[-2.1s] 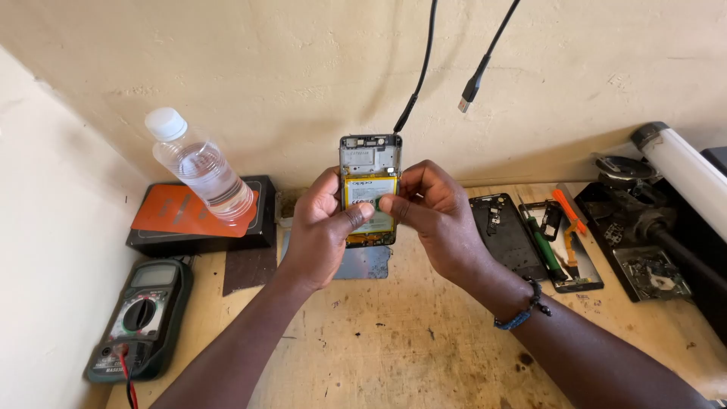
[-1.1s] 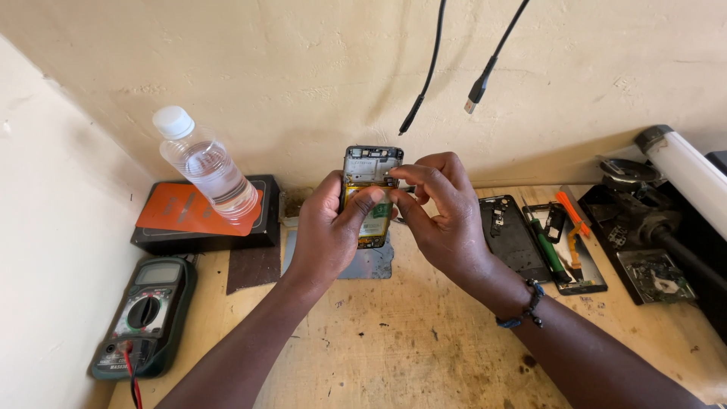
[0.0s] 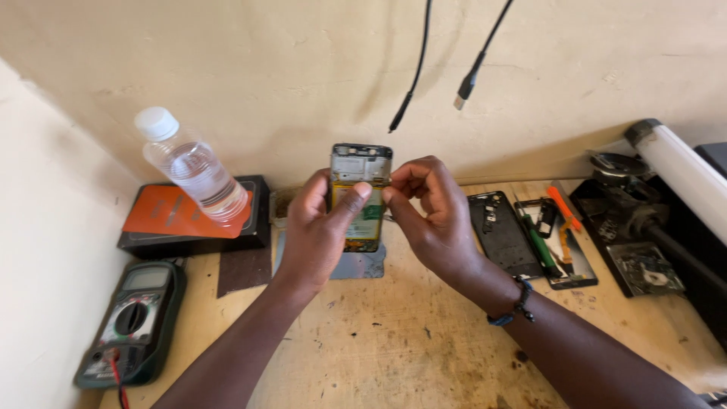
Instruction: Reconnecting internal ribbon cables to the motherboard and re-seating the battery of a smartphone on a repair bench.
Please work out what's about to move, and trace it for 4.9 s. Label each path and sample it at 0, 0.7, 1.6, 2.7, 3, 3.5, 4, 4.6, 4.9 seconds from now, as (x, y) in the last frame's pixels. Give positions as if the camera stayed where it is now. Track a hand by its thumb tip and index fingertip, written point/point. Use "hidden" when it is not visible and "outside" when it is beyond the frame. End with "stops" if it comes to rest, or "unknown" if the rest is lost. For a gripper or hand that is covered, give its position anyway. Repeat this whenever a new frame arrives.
smartphone chassis: (359, 197) (354, 216) (346, 234) (353, 264) (354, 272) stops
yellow-edged phone battery: (360, 214) (359, 228) (349, 243) (353, 280) stops
green-handled screwdriver: (540, 247) (540, 247) (540, 247) (540, 247) (540, 247) (524, 250) (499, 252) (500, 253) (479, 243)
left hand: (368, 185)/(364, 174) (375, 182)/(333, 151) (345, 189)/(342, 176) (358, 215)/(353, 211) (353, 222)/(358, 219) (352, 221)/(357, 219) (352, 223)/(357, 220) stops
right hand: (387, 190)/(394, 174) (378, 202)/(378, 181) (372, 213)/(365, 194) (519, 199)/(521, 200) (535, 201)/(537, 211) (513, 214)/(514, 218) (481, 215)/(486, 216) (487, 224)/(489, 220) (465, 217)/(471, 209)

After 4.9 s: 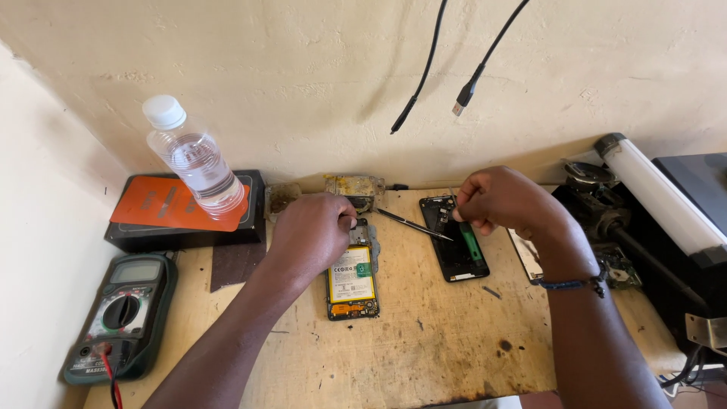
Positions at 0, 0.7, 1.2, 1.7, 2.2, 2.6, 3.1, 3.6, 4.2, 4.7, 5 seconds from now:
phone display panel with orange ribbon cable: (529, 251) (529, 251) (529, 251) (529, 251) (529, 251) (529, 251) (529, 251) (529, 251) (529, 251) (546, 242) (538, 233)
green-handled screwdriver: (470, 241) hidden hidden (420, 219) (400, 240) (394, 241) stops
metal tweezers: (413, 224) (413, 224) (411, 212) (410, 233) (391, 243) stops
small black speaker module: (527, 219) (527, 219) (527, 219) (527, 219) (527, 219) (527, 219) (527, 219) (516, 216) (482, 227) stops
left hand: (345, 220)/(353, 221) (346, 220)/(353, 225) (347, 221)/(353, 222) (350, 222)/(353, 222) (352, 222)/(354, 224) (354, 221)/(353, 222) (360, 218)/(360, 212) stops
right hand: (457, 217)/(462, 209) (421, 198)/(424, 196) (414, 217)/(427, 223) (406, 236)/(413, 245) (396, 226)/(391, 214) (456, 205)/(454, 201) (525, 235)/(539, 236) (511, 223)/(523, 218) (523, 239)/(542, 234) (526, 262)/(545, 265) (511, 250)/(542, 234)

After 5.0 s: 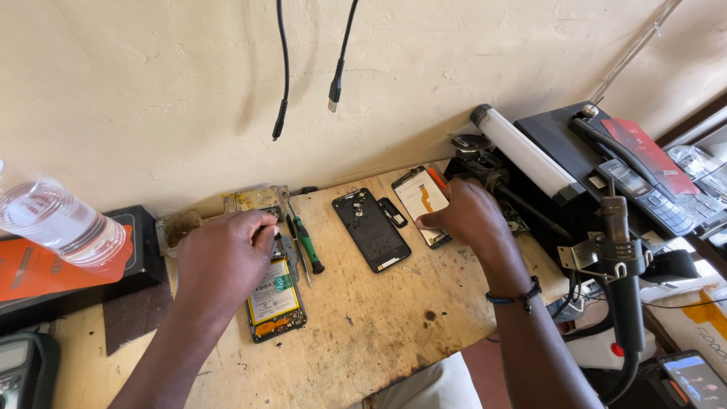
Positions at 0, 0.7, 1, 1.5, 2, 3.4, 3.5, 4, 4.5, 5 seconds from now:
smartphone chassis: (273, 287) (274, 286) (274, 286) (274, 286) (274, 286) (274, 286) (274, 286) (285, 272) (283, 271) (283, 261)
yellow-edged phone battery: (273, 293) (273, 293) (273, 293) (273, 293) (273, 293) (273, 293) (273, 293) (286, 289) (298, 286) (289, 276)
phone display panel with orange ribbon cable: (425, 206) (412, 194) (411, 192) (408, 192) (408, 195) (298, 177) (308, 178) (317, 170) (330, 170) (330, 170)
left hand: (268, 230)/(270, 223) (278, 230)/(283, 223) (282, 230)/(285, 221) (289, 227)/(288, 222) (295, 220)/(276, 234) (265, 202)/(270, 195) (262, 210)/(254, 218) (308, 261)/(262, 253) (310, 252)/(263, 248) (296, 263)/(265, 249)
right hand: (420, 225)/(445, 204) (426, 188)/(424, 190) (425, 183)/(424, 186) (428, 186)/(424, 190) (426, 188)/(423, 193) (316, 208)/(306, 193) (321, 214)/(317, 191) (334, 218)/(325, 188) (343, 203)/(313, 115) (342, 199)/(317, 113)

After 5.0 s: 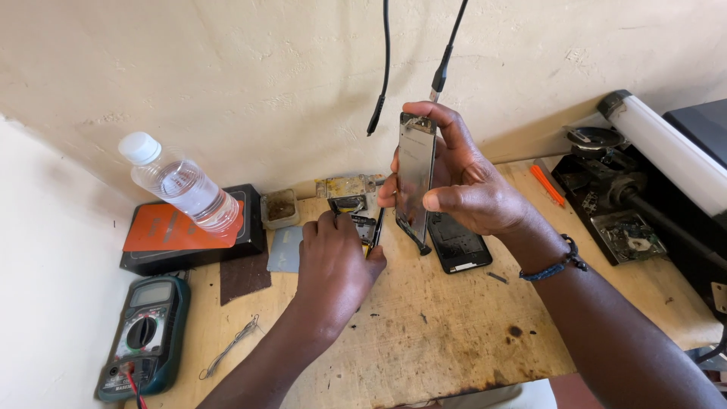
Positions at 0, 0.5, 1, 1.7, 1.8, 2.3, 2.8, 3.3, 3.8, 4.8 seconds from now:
smartphone chassis: (362, 250) (357, 253) (349, 236) (272, 183) (268, 187) (270, 187) (276, 189) (281, 188) (298, 191) (316, 190)
yellow-edged phone battery: (367, 263) (361, 253) (343, 240) hidden hidden hidden hidden (268, 209) (280, 207) (301, 210)
phone display panel with orange ribbon cable: (415, 178) (420, 174) (425, 170) (360, 198) (356, 203) (353, 212) (347, 217) (363, 201) (359, 207) (364, 186)
left hand: (375, 252)/(347, 235) (374, 262)/(342, 250) (367, 257)/(354, 214) (246, 177)/(286, 138) (234, 166)/(289, 143) (242, 165)/(301, 145) (249, 167)/(306, 146) (276, 168)/(291, 149) (312, 174)/(298, 143) (328, 184)/(325, 150)
right hand: (426, 200)/(409, 107) (430, 195)/(414, 103) (436, 191)/(421, 98) (358, 231)/(356, 142) (353, 236)/(351, 150) (346, 244)/(349, 157) (340, 250)/(345, 165) (360, 229)/(361, 141) (357, 228)/(347, 149) (362, 211)/(366, 162)

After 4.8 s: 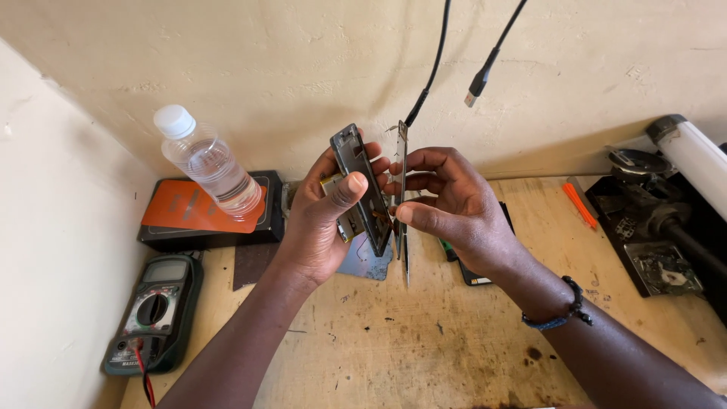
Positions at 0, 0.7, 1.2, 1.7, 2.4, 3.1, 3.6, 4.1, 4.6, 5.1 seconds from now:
smartphone chassis: (361, 189) (371, 191) (370, 191) (374, 194) (369, 192) (366, 189) (367, 189) (365, 190) (373, 192) (376, 195)
yellow-edged phone battery: (343, 208) (352, 209) (353, 210) (359, 216) stops
phone display panel with orange ribbon cable: (401, 189) (403, 186) (405, 185) (394, 189) (385, 192) (386, 188) (384, 190) stops
left hand: (367, 182)/(363, 146) (381, 194)/(368, 148) (383, 194)/(368, 147) (386, 197)/(369, 147) (380, 188)/(372, 151) (377, 193)/(379, 148) (376, 189)/(383, 153) (373, 189)/(379, 152) (392, 201)/(378, 141) (394, 209)/(379, 143)
right hand: (398, 215)/(405, 163) (397, 210)/(406, 161) (397, 210)/(411, 160) (387, 217)/(397, 166) (382, 217)/(390, 168) (391, 214)/(391, 155) (389, 214)/(385, 168) (387, 215)/(383, 169) (392, 225)/(391, 145) (388, 228)/(386, 154)

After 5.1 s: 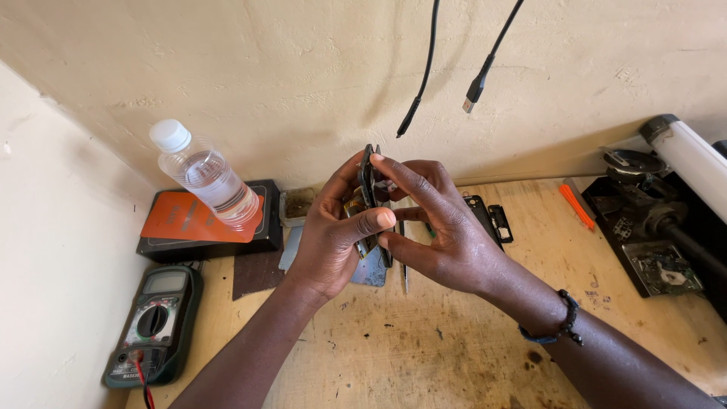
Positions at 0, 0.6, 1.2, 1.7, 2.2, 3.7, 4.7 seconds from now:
smartphone chassis: (371, 202) (367, 202) (372, 204) (386, 214) (378, 217) (386, 202) (382, 228)
yellow-edged phone battery: (360, 224) (358, 225) (363, 229) (371, 231) (373, 245) (363, 269) (363, 269)
phone display panel with orange ribbon cable: (381, 202) (379, 202) (386, 207) (396, 215) (391, 217) hidden hidden
left hand: (390, 216)/(374, 151) (383, 214)/(372, 152) (385, 215)/(375, 155) (398, 226)/(388, 164) (390, 218)/(396, 180) (373, 189)/(346, 143) (358, 185)/(360, 177)
right hand: (384, 235)/(379, 162) (383, 236)/(378, 164) (381, 244)/(376, 165) (396, 235)/(392, 179) (385, 232)/(381, 173) (412, 218)/(393, 181) (388, 220)/(383, 209)

